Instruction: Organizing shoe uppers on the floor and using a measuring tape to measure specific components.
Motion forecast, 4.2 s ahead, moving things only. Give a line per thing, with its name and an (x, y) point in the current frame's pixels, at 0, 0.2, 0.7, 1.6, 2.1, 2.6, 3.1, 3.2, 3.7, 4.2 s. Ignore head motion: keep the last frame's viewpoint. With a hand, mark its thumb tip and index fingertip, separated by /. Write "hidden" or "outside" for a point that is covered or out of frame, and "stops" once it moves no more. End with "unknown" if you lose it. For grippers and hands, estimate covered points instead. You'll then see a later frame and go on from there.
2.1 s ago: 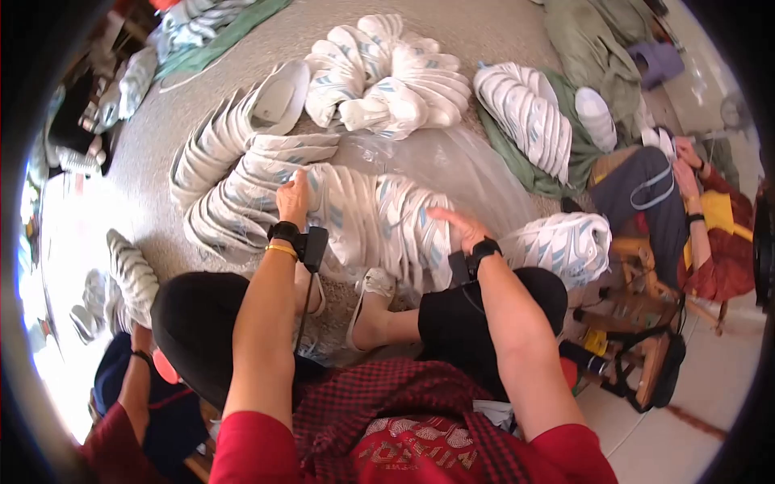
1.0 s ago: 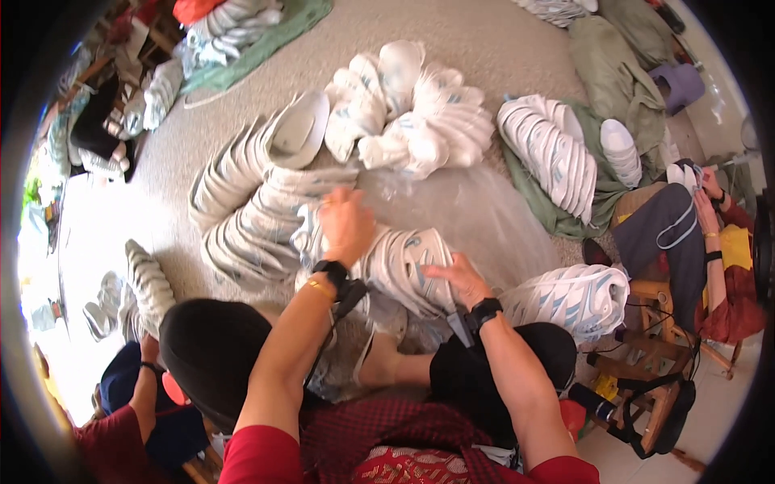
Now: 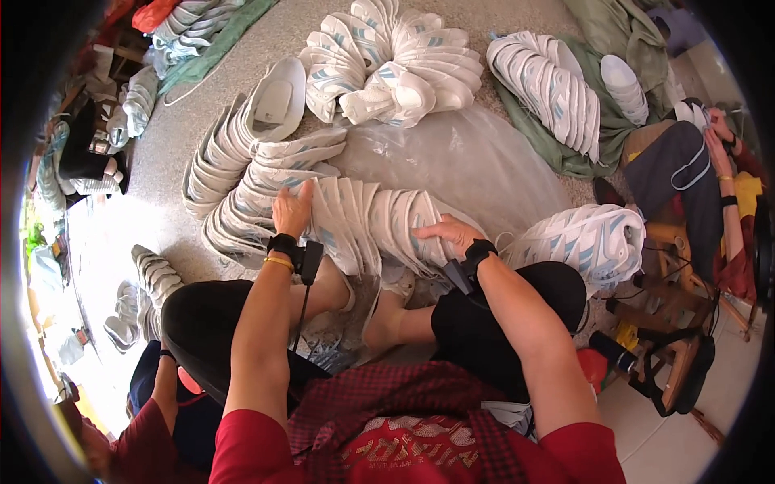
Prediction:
long nested stack of white shoe uppers: (375, 224) (376, 227) (373, 220) (400, 236) (396, 239) (411, 245) stops
nested stack of white shoe uppers with blue stripes: (584, 246) (584, 246) (584, 246) (584, 246) (584, 246) (584, 246) (584, 246) (584, 246) (584, 246) (549, 253)
white flat tape: hidden hidden hidden hidden hidden (622, 229) (613, 225) (548, 263) (388, 365) (388, 365)
left hand: (309, 183)/(286, 188) (316, 184)/(295, 184) (406, 247)/(394, 264) (342, 214)/(312, 206) (342, 196)/(318, 173) (746, 278)/(719, 229) (637, 298)/(626, 294) (574, 314)/(541, 303) (483, 309)/(473, 262) (609, 255)/(637, 230)
right hand: (416, 233)/(418, 224) (422, 228)/(430, 219) (425, 209)/(424, 210) (438, 218)/(427, 220) (433, 223)/(455, 215) (649, 235)/(648, 242) (684, 301)/(670, 304) (666, 339)/(654, 344) (581, 330)/(569, 318) (536, 270)/(527, 275)

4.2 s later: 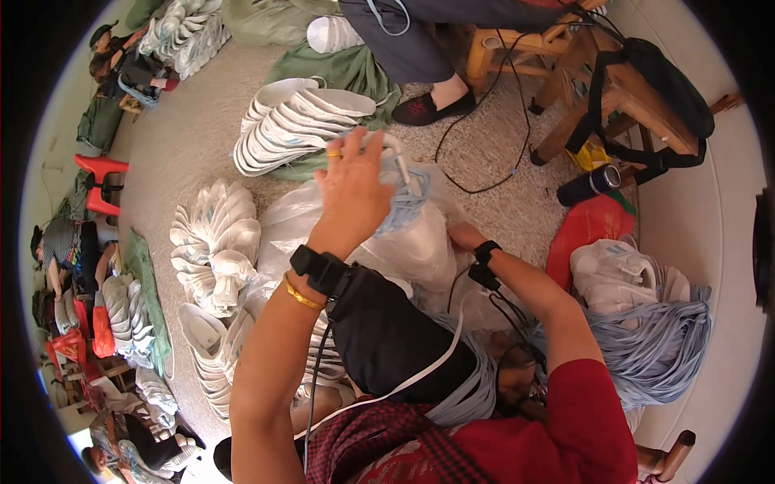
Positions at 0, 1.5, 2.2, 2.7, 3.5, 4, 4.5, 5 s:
nested stack of white shoe uppers with blue stripes: (406, 224) (325, 236) (307, 239) (315, 235) (338, 230) (312, 166) (297, 215) (314, 211)
left hand: (392, 189)/(381, 137) (260, 267)/(253, 245) (255, 319)/(253, 307) (240, 318)/(230, 317) (278, 284)/(272, 275) (280, 288)/(269, 277) (284, 291)/(274, 282) (300, 280)/(303, 283)
right hand: (443, 228)/(444, 238) (353, 199)/(353, 186) (342, 264)/(332, 258) (324, 275)/(325, 261) (352, 249)/(347, 237) (319, 183)/(316, 172) (315, 229)/(313, 217) (325, 255)/(319, 233)

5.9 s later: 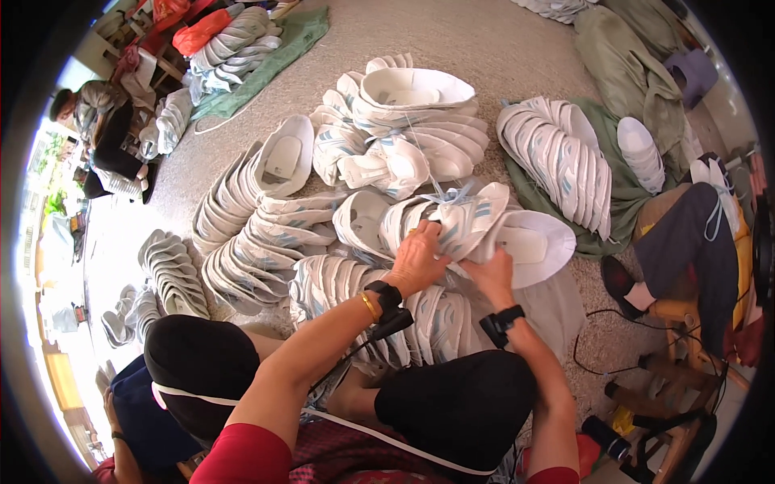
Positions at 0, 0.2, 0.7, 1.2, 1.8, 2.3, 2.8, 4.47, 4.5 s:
nested stack of white shoe uppers with blue stripes: (515, 246) (528, 258) (541, 295) (538, 296) (537, 299) (541, 306) (537, 292) (507, 261) (504, 257)
short stack of white shoe uppers: (412, 97) (412, 97) (412, 97) (433, 104) (447, 119) (484, 234) (485, 205) (466, 252) (465, 251)
short stack of white shoe uppers: (387, 224) (387, 224) (387, 224) (387, 224) (387, 224) (387, 224) (387, 224) (415, 225) (416, 226)
left hand: (447, 258)/(436, 233) (458, 256)/(437, 231) (493, 308)/(483, 291) (433, 135)/(398, 95) (392, 119)/(382, 127) (442, 223)/(420, 200) (433, 215)/(423, 203) (409, 219)/(392, 212) (416, 222)/(397, 222)
right hand: (463, 260)/(479, 244) (517, 268)/(525, 252) (514, 303)/(527, 295) (514, 307)/(527, 296) (509, 305)/(525, 299) (509, 308)/(533, 291) (488, 300)/(509, 293) (494, 289)/(506, 276) (492, 288)/(504, 275)

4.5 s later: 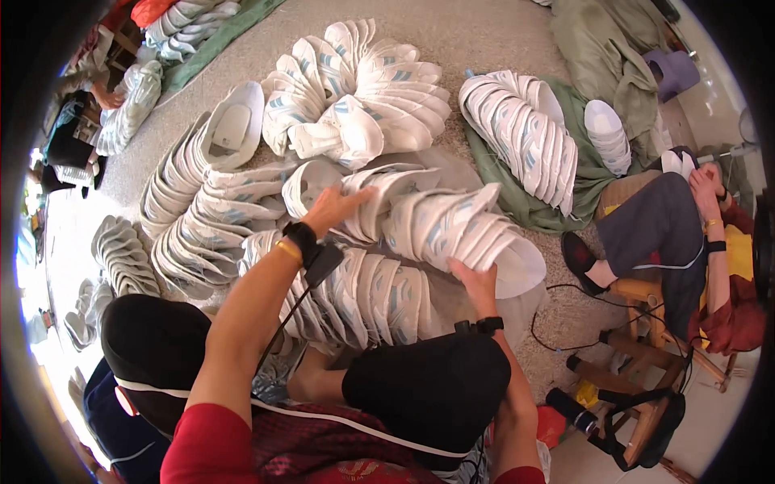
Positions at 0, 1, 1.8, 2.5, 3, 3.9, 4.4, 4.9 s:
nested stack of white shoe uppers with blue stripes: (463, 230) (449, 226) (458, 234) (462, 232) (462, 229) (463, 225) (447, 213) (453, 220)
short stack of white shoe uppers: (369, 197) (363, 192) (363, 192) (363, 192) (363, 192) (363, 192) (371, 193) (390, 191)
left hand: (370, 193)/(350, 192) (394, 252)/(384, 254) (420, 241)/(386, 228) (418, 244)/(381, 204) (420, 242)/(377, 197) (410, 232)/(383, 195) (385, 201)/(350, 169) (409, 209)/(395, 163)
right hand: (450, 261)/(462, 248) (442, 260)/(451, 246) (456, 263)/(463, 249) (445, 255)/(454, 243) (451, 244)/(453, 230) (458, 257)/(463, 242) (452, 241)/(452, 225) (464, 253)/(466, 233)

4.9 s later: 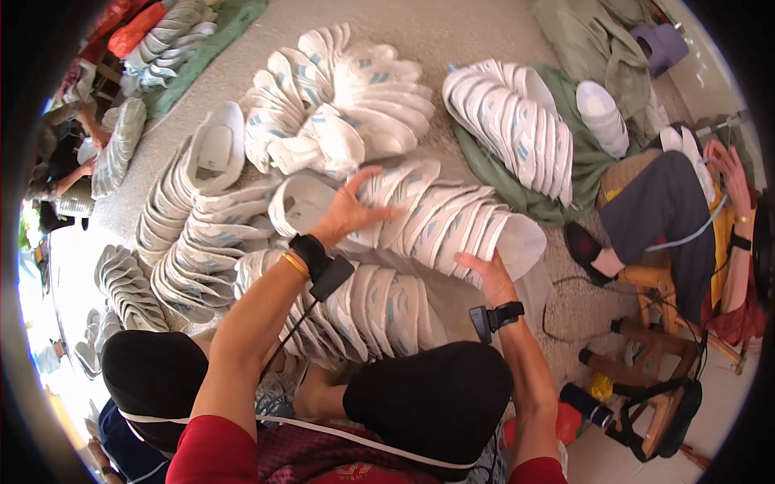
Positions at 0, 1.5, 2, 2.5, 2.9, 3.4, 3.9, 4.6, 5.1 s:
nested stack of white shoe uppers with blue stripes: (446, 224) (438, 242) (461, 250) (444, 244) (443, 239) (416, 221) (382, 200) (369, 210) (369, 210)
short stack of white shoe uppers: (378, 200) (316, 206) (381, 204) (375, 202) (373, 203) hidden hidden hidden hidden
left hand: (398, 217)/(381, 170) (281, 217)/(263, 184) (362, 235)/(354, 179) (351, 228)/(325, 173) (377, 210)/(323, 179) (339, 208)/(317, 206) (250, 199)/(260, 187) (254, 237)/(252, 232) (231, 221)/(213, 202)
right hand: (461, 257)/(462, 235) (414, 221)/(386, 199) (445, 235)/(419, 211) (501, 229)/(506, 211) (481, 283)/(486, 264) (455, 243)/(450, 226) (421, 281)/(421, 236) (441, 259)/(438, 252) (529, 336)/(521, 332)

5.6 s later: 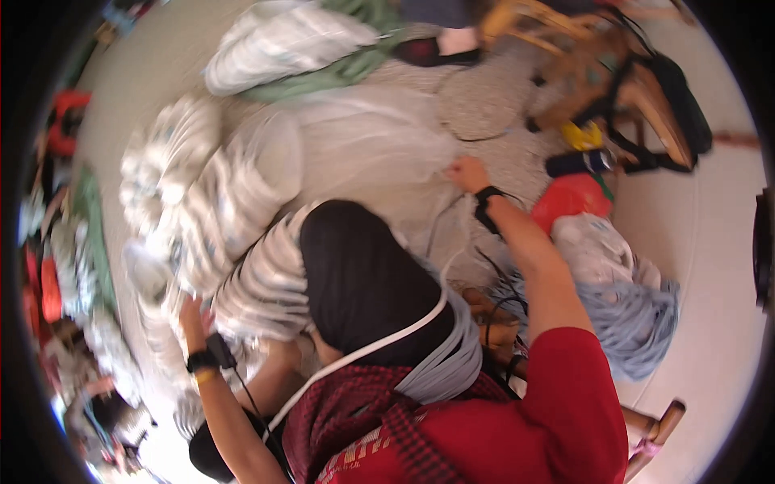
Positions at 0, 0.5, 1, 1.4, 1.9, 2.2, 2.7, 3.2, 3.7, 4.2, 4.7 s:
long nested stack of white shoe uppers: (269, 284) (269, 284) (269, 284) (269, 284) (269, 284) (269, 279) (270, 273) (273, 272) (264, 277) (220, 305) (220, 305)
white flat tape: (387, 340) (387, 340) (434, 317) (345, 364) (363, 361) (363, 368) (370, 376) (385, 394) (386, 383) (370, 414) (386, 378)
left hand: (198, 298)/(191, 297) (210, 300)/(218, 294) (205, 249)/(214, 240) (208, 173)/(225, 167) (264, 278)/(261, 267) (261, 280)/(257, 274) (272, 270)/(271, 271) (290, 279)/(296, 272) (289, 267)/(292, 257) (181, 252)/(187, 247) (294, 240)/(292, 240)
right hand: (446, 174)/(452, 169) (448, 161)/(457, 155) (519, 109)/(514, 115) (336, 127)/(340, 141) (340, 214)/(343, 221) (321, 233)/(321, 237) (319, 236)/(315, 240) (314, 251)/(311, 256) (322, 249)/(318, 254) (324, 233)/(320, 237) (337, 187)/(325, 189)

